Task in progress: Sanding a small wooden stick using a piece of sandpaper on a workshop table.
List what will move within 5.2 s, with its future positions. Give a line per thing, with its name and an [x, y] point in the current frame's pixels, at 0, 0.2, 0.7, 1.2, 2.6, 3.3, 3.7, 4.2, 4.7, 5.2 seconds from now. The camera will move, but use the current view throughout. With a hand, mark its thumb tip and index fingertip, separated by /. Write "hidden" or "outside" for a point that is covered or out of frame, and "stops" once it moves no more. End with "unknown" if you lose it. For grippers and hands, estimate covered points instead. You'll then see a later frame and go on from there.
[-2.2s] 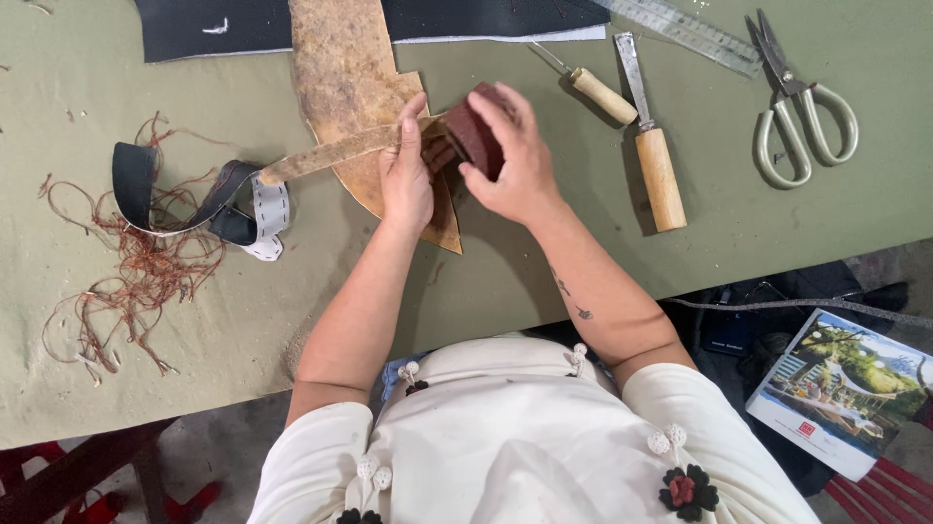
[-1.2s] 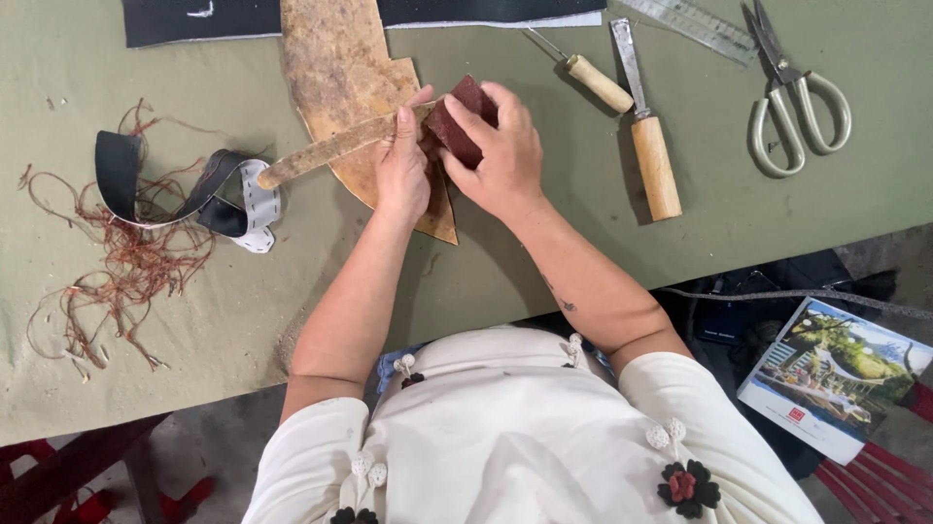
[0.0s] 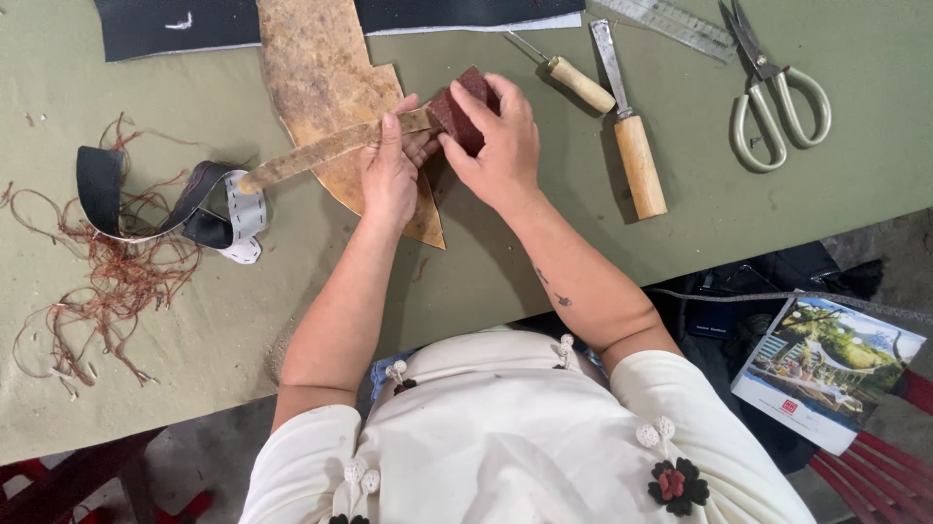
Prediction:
thin flat wooden stick: [335, 147] [330, 147] [334, 147] [326, 142] [328, 140] [326, 140] [321, 146] [303, 114] [362, 47] [448, 48]
folded dark red sandpaper: [462, 109] [438, 128] [457, 115] [453, 118] [460, 114] [459, 115] [450, 118] [448, 122] [462, 113] [467, 110]
left hand: [389, 117]/[418, 99] [385, 114]/[412, 100] [383, 115]/[417, 98] [379, 114]/[411, 100] [380, 113]/[411, 103] [382, 112]/[411, 103] [410, 124]/[412, 102] [390, 125]/[390, 119] [384, 118]/[394, 119] [408, 139]/[421, 110]
right hand: [444, 137]/[455, 86] [427, 160]/[425, 111] [442, 141]/[449, 94] [435, 151]/[444, 96] [442, 141]/[448, 92] [441, 143]/[449, 91] [437, 149]/[444, 93] [430, 157]/[435, 101] [442, 144]/[450, 93] [445, 138]/[458, 91]

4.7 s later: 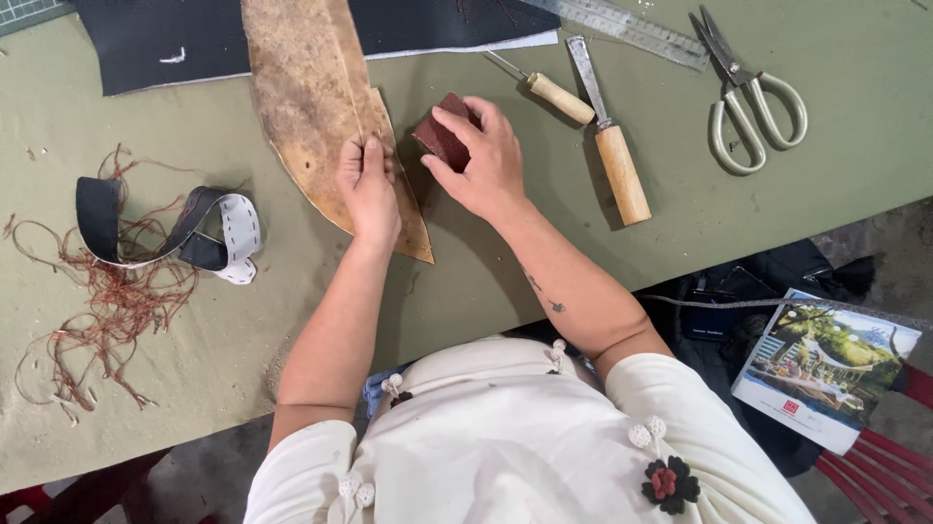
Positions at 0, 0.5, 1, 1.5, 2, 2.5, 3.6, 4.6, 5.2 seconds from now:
thin flat wooden stick: [347, 73] [429, 71] [464, 83] [465, 83] [456, 80] [453, 83] [450, 86] [463, 94] [469, 83]
wooden-handled awl: [550, 92] [550, 92] [550, 92] [550, 92] [550, 92] [550, 92] [546, 117] [539, 138] [545, 138]
left hand: [371, 139]/[381, 140] [395, 158]/[406, 130] [406, 156]/[415, 128] [400, 156]/[413, 134] [408, 151]/[409, 131] [394, 143]/[404, 132] [389, 135]/[397, 123] [391, 140]/[407, 138] [388, 140]/[405, 133]

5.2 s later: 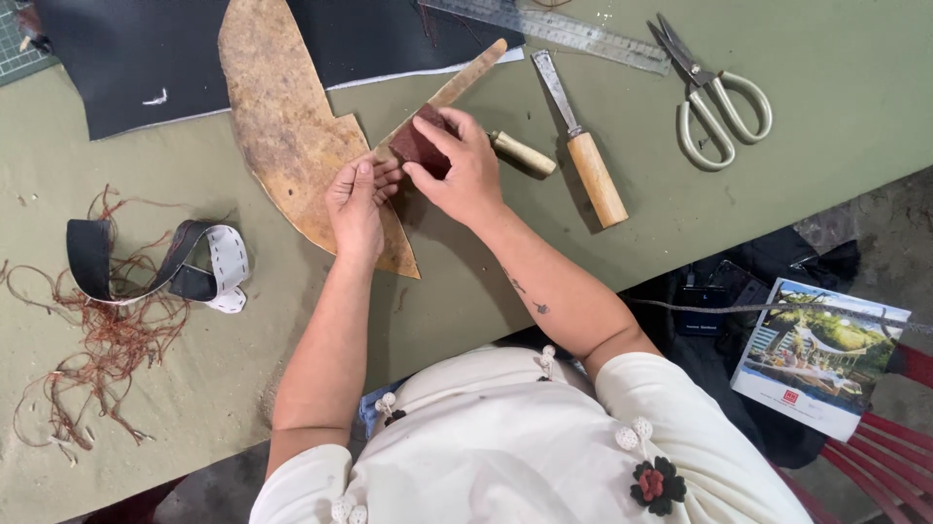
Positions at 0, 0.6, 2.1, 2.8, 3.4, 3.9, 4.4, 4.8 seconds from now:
thin flat wooden stick: [436, 102] [447, 126] [433, 116] [434, 116] [426, 113] [430, 110] [428, 110] [419, 111]
folded dark red sandpaper: [421, 140] [410, 158] [415, 146] [416, 145] [404, 156] [420, 140] [404, 156] [412, 150]
right hand: [408, 166]/[414, 123] [398, 187]/[394, 144] [403, 174]/[407, 129] [404, 171]/[406, 129] [396, 183]/[396, 139] [407, 169]/[416, 122] [398, 181]/[398, 138] [404, 174]/[405, 131]

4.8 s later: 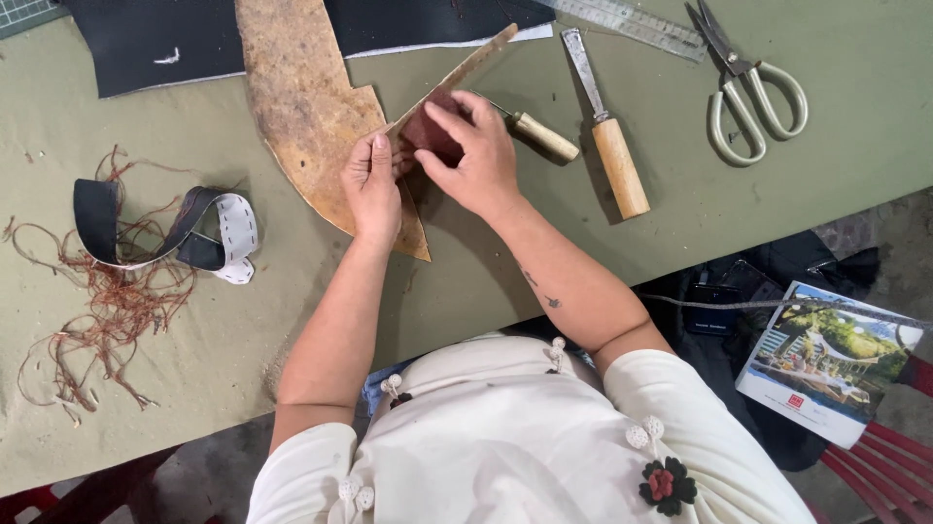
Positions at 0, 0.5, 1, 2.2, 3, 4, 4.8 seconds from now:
thin flat wooden stick: [443, 87] [442, 88] [424, 76] [434, 80] [432, 82] [426, 88] [434, 90]
folded dark red sandpaper: [433, 128] [444, 123] [455, 147] [452, 127] [444, 129] [438, 137] [450, 125]
left hand: [379, 139]/[395, 141] [377, 137]/[389, 130] [387, 142]/[376, 122] [409, 162]/[424, 141] [413, 159]/[425, 146] [411, 158]/[423, 141] [415, 148]/[417, 177]
right hand: [423, 153]/[428, 108] [431, 145]/[441, 101] [462, 135]/[438, 98] [441, 151]/[452, 90] [433, 156]/[438, 106] [426, 157]/[428, 112] [437, 145]/[443, 98]

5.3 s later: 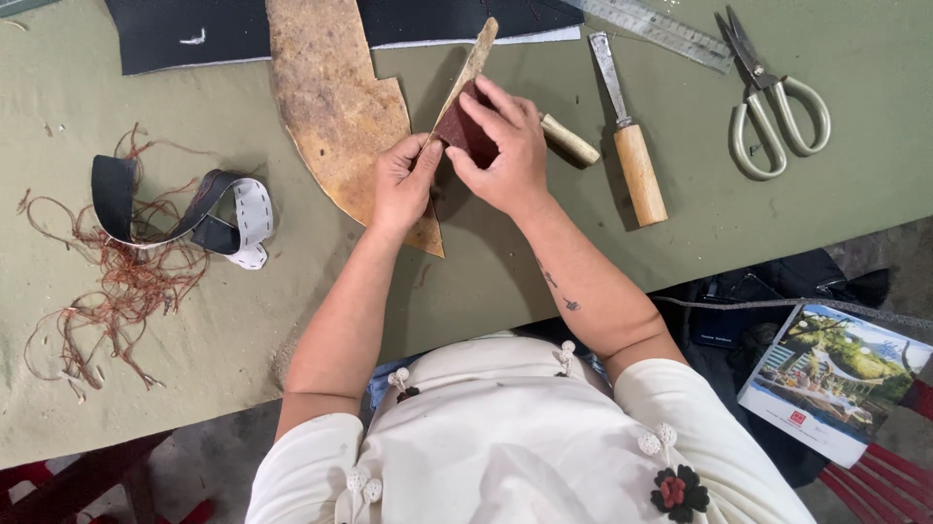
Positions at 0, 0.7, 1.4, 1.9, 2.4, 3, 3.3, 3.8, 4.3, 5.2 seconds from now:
thin flat wooden stick: [464, 80] [466, 81] [470, 94] [470, 98] [466, 98] [463, 113] stops
left hand: [437, 142]/[446, 153] [438, 144]/[447, 150] [435, 162]/[452, 150] [442, 154]/[453, 150] [443, 152]/[451, 157] [448, 159]/[457, 159] [445, 159]/[456, 161] [443, 164]/[441, 176] [439, 159]/[450, 164] [447, 161]/[457, 165]
right hand: [453, 146]/[461, 101] [454, 146]/[463, 98] [458, 143]/[469, 95] [459, 141]/[468, 92] [465, 138]/[473, 93] [464, 135]/[477, 89] [454, 144]/[469, 94] [466, 135]/[477, 89] [447, 153]/[461, 99] [453, 144]/[467, 92]

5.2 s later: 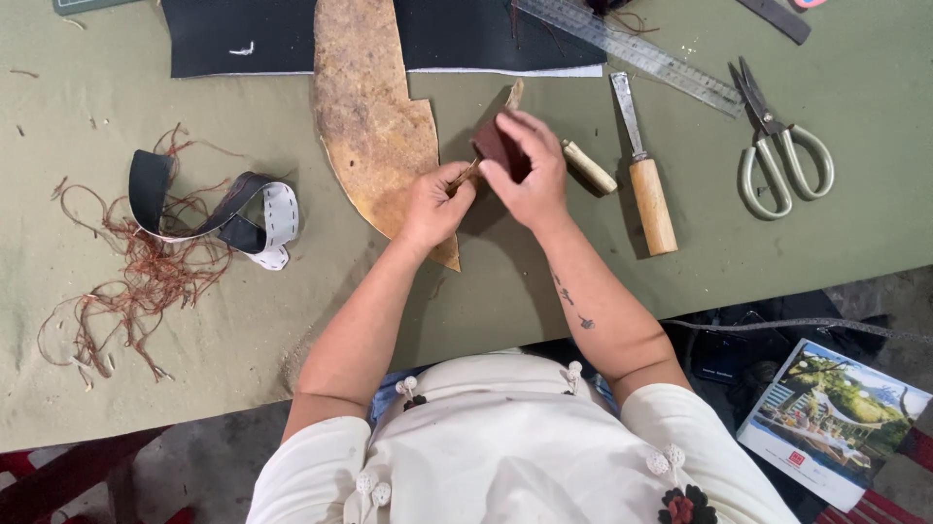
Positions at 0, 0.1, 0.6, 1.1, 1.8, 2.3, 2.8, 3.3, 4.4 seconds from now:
left hand: [472, 180]/[481, 185] [465, 179]/[472, 189] [471, 182]/[481, 182] [467, 177]/[476, 185] [471, 178]/[480, 178] [472, 173]/[485, 176] [475, 177]/[469, 196] [464, 186]/[456, 199] [475, 186]/[459, 201]
right hand: [481, 165]/[499, 118] [472, 174]/[486, 126] [491, 154]/[509, 112] [475, 170]/[492, 124] [485, 157]/[501, 114] [483, 160]/[504, 114] [495, 155]/[508, 114] [475, 180]/[487, 132] [499, 151]/[515, 110]

